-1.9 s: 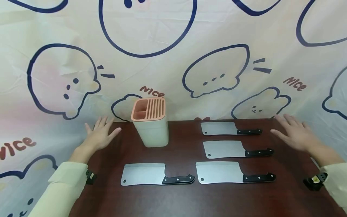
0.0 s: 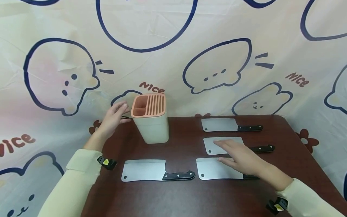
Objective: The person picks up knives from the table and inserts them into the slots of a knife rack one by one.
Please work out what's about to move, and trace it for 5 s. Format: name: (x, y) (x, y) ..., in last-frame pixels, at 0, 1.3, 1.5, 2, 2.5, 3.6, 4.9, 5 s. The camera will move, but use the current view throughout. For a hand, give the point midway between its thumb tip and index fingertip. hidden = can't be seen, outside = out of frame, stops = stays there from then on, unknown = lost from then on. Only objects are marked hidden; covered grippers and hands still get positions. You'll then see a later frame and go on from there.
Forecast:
steel cleaver with black handle: (228, 171) (228, 171) (228, 171) (234, 168) (236, 166) (238, 159) (232, 132) (230, 132)
left hand: (123, 103) (132, 106) (132, 106) (132, 106) (132, 106) (132, 106) (135, 93) (140, 93)
right hand: (213, 151) (248, 172) (253, 176) (258, 177) (263, 171) (260, 146) (244, 112) (242, 110)

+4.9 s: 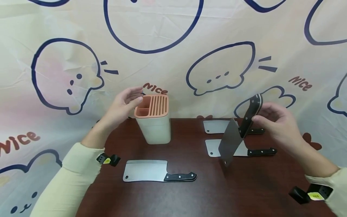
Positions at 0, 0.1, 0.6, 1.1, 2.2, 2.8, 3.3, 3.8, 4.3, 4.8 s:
steel cleaver with black handle: (236, 134) (235, 133) (226, 128) (215, 126) (208, 128) (204, 128) (203, 126) (197, 118) (187, 103) (174, 87)
left hand: (139, 93) (144, 93) (169, 98) (190, 101) (207, 110) (205, 109) (202, 106) (195, 97) (183, 79) (167, 61)
right hand: (248, 114) (245, 112) (233, 106) (220, 103) (209, 104) (215, 100) (218, 108) (230, 118) (245, 126) (261, 138)

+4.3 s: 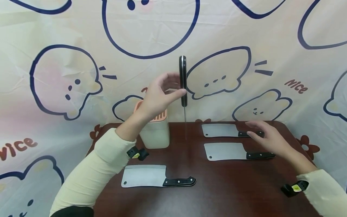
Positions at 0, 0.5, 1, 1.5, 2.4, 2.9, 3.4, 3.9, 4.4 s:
steel cleaver with black handle: (185, 107) (171, 91) (160, 77) (153, 74) (156, 82) (160, 90) (161, 95) (161, 97) (162, 100)
steel cleaver with black handle: (239, 152) (239, 152) (239, 152) (239, 152) (238, 151) (239, 151) (242, 150) (245, 145) (249, 142)
left hand: (180, 84) (164, 66) (150, 51) (142, 48) (147, 60) (153, 70) (155, 77) (156, 83) (158, 89)
right hand: (243, 129) (259, 140) (262, 152) (260, 157) (259, 158) (261, 159) (265, 156) (268, 147) (270, 138)

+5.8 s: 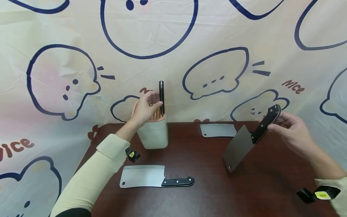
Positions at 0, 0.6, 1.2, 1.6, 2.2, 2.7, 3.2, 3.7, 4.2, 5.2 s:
steel cleaver with black handle: (249, 138) (239, 135) (231, 133) (224, 135) (214, 135) (210, 136) (209, 137) (208, 138) (202, 135) (184, 124)
left hand: (158, 98) (151, 95) (163, 97) (179, 103) (195, 110) (207, 119) (209, 120) (207, 120) (201, 115) (178, 101)
right hand: (262, 122) (249, 118) (237, 116) (229, 118) (216, 118) (211, 117) (208, 118) (208, 115) (211, 115) (228, 126)

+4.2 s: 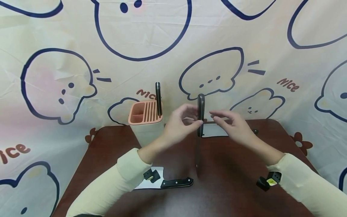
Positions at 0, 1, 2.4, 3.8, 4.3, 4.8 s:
steel cleaver with black handle: (200, 136) (181, 125) (150, 102) (139, 81) stops
steel cleaver with black handle: (221, 131) (221, 131) (221, 131) (227, 131) (229, 132) (231, 131)
left hand: (197, 115) (175, 102) (138, 75) (125, 53) (127, 53) (128, 53)
right hand: (208, 115) (225, 125) (243, 131) (245, 138) (247, 140) (250, 141)

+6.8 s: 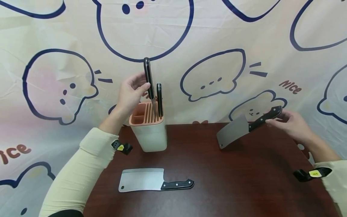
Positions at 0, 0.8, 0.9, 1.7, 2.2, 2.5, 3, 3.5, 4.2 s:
steel cleaver with black handle: (152, 97) (153, 102) (153, 103) (154, 107) (155, 107) (155, 106) (155, 103) stops
steel cleaver with black handle: (245, 127) (249, 125) (249, 125) (246, 125) (245, 125) (243, 125) (240, 128) (231, 133) (214, 134)
left hand: (145, 78) (147, 89) (147, 90) (149, 99) (149, 99) (148, 98) (143, 94) (152, 96) (177, 108)
right hand: (263, 119) (262, 113) (261, 112) (259, 111) (257, 110) (255, 110) (251, 112) (238, 116) (220, 117)

